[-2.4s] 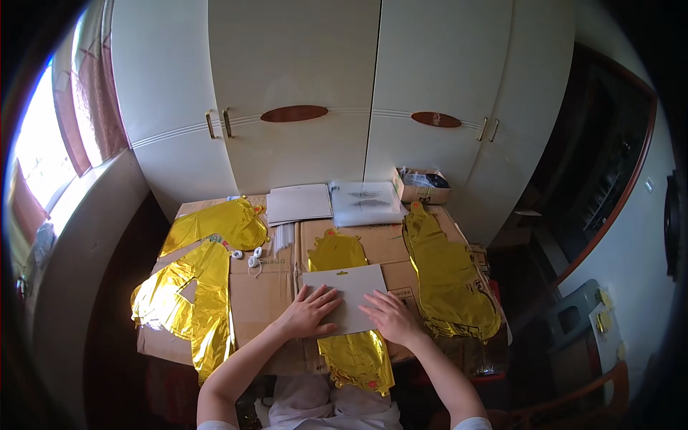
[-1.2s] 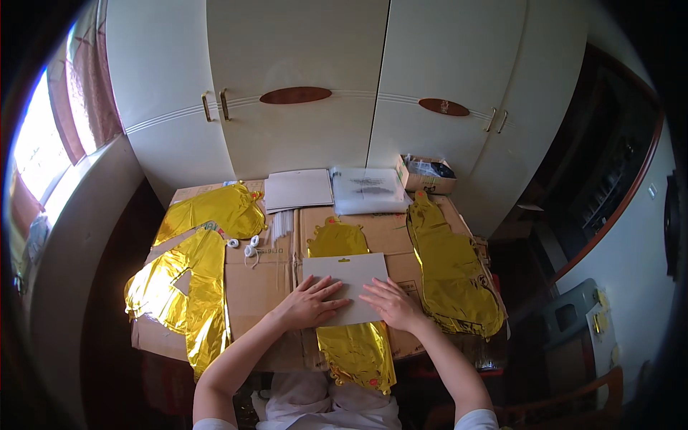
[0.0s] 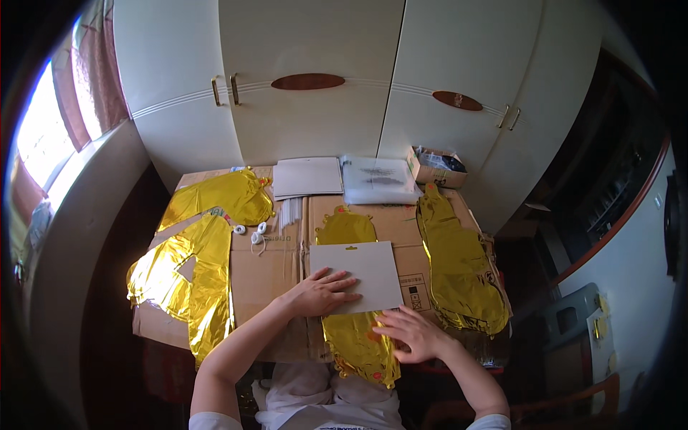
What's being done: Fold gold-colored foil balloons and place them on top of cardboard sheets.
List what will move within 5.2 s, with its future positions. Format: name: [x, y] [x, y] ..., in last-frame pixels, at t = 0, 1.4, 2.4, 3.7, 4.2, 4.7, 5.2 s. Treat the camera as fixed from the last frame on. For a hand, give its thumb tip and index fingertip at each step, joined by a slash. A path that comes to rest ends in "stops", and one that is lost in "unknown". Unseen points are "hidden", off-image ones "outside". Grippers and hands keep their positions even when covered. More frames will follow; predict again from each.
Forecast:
gold foil balloon: [355, 331] [350, 270] stops
left hand: [340, 304]/[359, 295] [324, 302]/[346, 295] [335, 302]/[327, 276] [330, 296]/[322, 280] [327, 296]/[325, 275] [356, 315]/[351, 294] [385, 351]/[371, 309]
right hand: [393, 351]/[376, 327] [367, 276]/[366, 279] [365, 276]/[369, 281] [376, 291]/[381, 278] [376, 292]/[382, 272] [374, 293]/[380, 262] [375, 293]/[380, 263]

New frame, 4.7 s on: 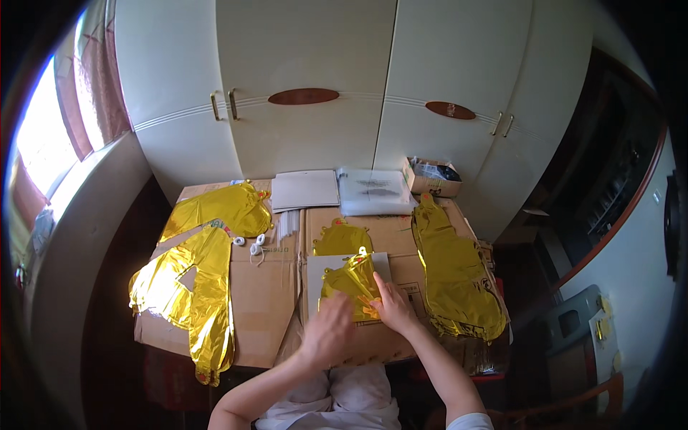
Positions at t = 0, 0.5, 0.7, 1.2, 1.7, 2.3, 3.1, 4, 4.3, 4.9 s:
gray cardboard sheet with hang slot: [349, 285] [349, 285] [349, 285] [349, 285] [349, 285] [349, 285] [349, 285] [349, 285] [349, 285] [364, 256]
left hand: [353, 324]/[348, 303] [383, 358]/[369, 318] [378, 356]/[366, 317] [371, 355]/[361, 316] unknown
right hand: [372, 302]/[377, 272] [373, 303]/[377, 273] [370, 303]/[376, 273] [375, 300]/[375, 275] [362, 343]/[362, 319] [376, 336]/[376, 315] [378, 343]/[376, 322] [379, 320]/[381, 301] [390, 278]/[398, 262] [397, 246]/[398, 243]

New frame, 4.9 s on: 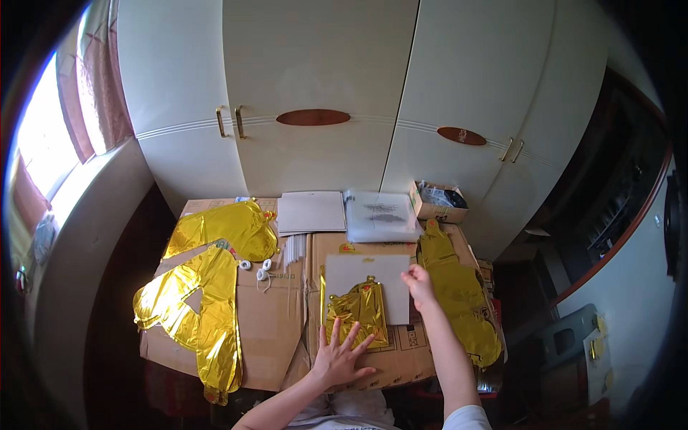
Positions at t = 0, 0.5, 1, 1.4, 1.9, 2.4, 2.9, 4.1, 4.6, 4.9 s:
gold foil balloon: [355, 305] [353, 300] [352, 298] [352, 297] [352, 297] [353, 297] hidden [353, 282] stops
gray cardboard sheet with hang slot: [369, 284] [434, 274] [427, 288] [427, 288] [427, 288] [427, 288] [428, 282] [355, 334] stops
right hand: [401, 273]/[402, 270] [470, 272]/[469, 268] [392, 332]/[388, 319] [372, 355]/[377, 328] [372, 355]/[376, 328] [373, 356]/[377, 328] [414, 309]/[414, 291] [352, 355]/[345, 333] [351, 338]/[344, 317] [351, 336]/[344, 315]

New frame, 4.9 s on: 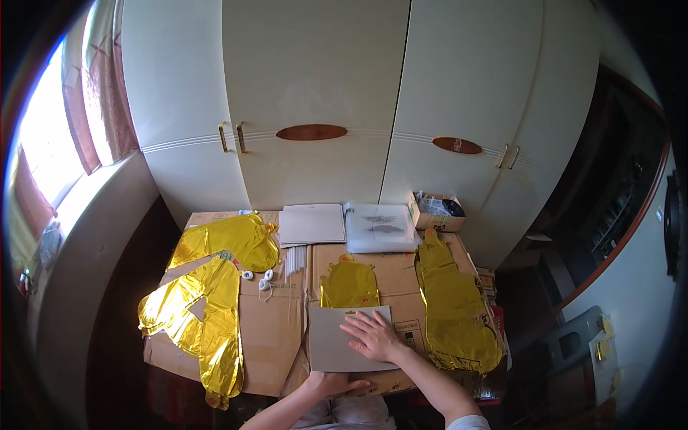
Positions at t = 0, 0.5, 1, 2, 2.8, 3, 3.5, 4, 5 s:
gold foil balloon: [350, 290] [350, 290] [350, 290] [350, 290] [350, 287] [347, 286] [348, 288] [348, 320] [351, 326]
left hand: [368, 383]/[357, 356] [334, 385]/[319, 353] [353, 358]/[338, 326] [357, 360]/[347, 323] unknown
right hand: [350, 344]/[343, 323] [348, 346]/[342, 325] [350, 346]/[345, 322] [365, 313]/[360, 303] [365, 282]/[374, 268] [357, 280]/[361, 273] [362, 280]/[362, 280] [368, 329]/[360, 321] [367, 346]/[358, 338]

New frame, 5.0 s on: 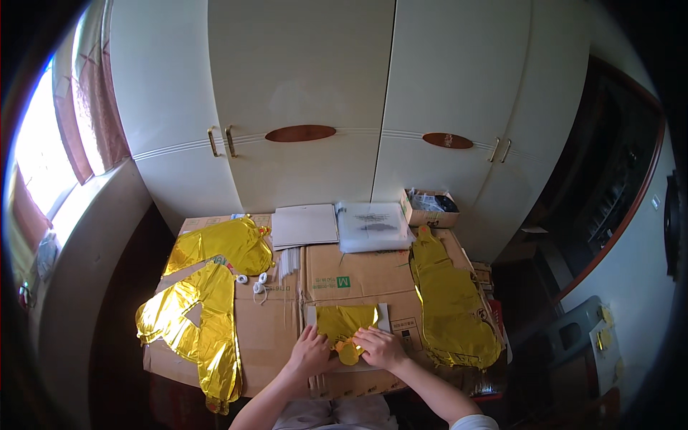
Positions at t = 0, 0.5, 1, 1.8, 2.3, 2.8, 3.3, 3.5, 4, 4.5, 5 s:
left hand: [336, 357]/[332, 335] [360, 327]/[364, 306] [362, 328]/[366, 308] [354, 332]/[343, 304] [341, 337]/[323, 306] [326, 331]/[321, 307] [327, 334]/[321, 307] [328, 333]/[323, 306] [344, 308]/[345, 294] [362, 311]/[370, 299] [359, 328]/[370, 308]
right hand: [364, 346]/[355, 338] [364, 348]/[359, 342] [374, 331]/[371, 322] [365, 325]/[369, 303] [365, 325]/[369, 303] [365, 326]/[369, 302] [363, 331]/[369, 302] [361, 338]/[367, 306] [374, 376]/[365, 359] [378, 372]/[373, 362] [382, 368]/[376, 359]

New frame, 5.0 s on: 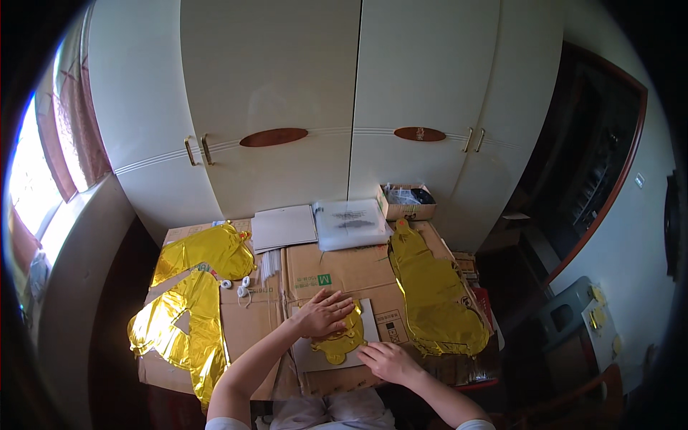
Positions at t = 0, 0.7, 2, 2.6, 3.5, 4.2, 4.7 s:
gray cardboard sheet with hang slot: [335, 341] [349, 354] [423, 315] stops
left hand: [344, 325]/[353, 304] [344, 319]/[352, 301] [346, 330]/[354, 307] [346, 327]/[357, 308] [327, 321]/[330, 301] [308, 297]/[319, 295] [298, 292]/[321, 291]
right hand: [369, 362]/[363, 354] [384, 365]/[380, 361] [372, 357]/[370, 345] [348, 353]/[346, 346] [349, 348]/[340, 337] [359, 307]/[343, 289] [346, 300]/[340, 290]

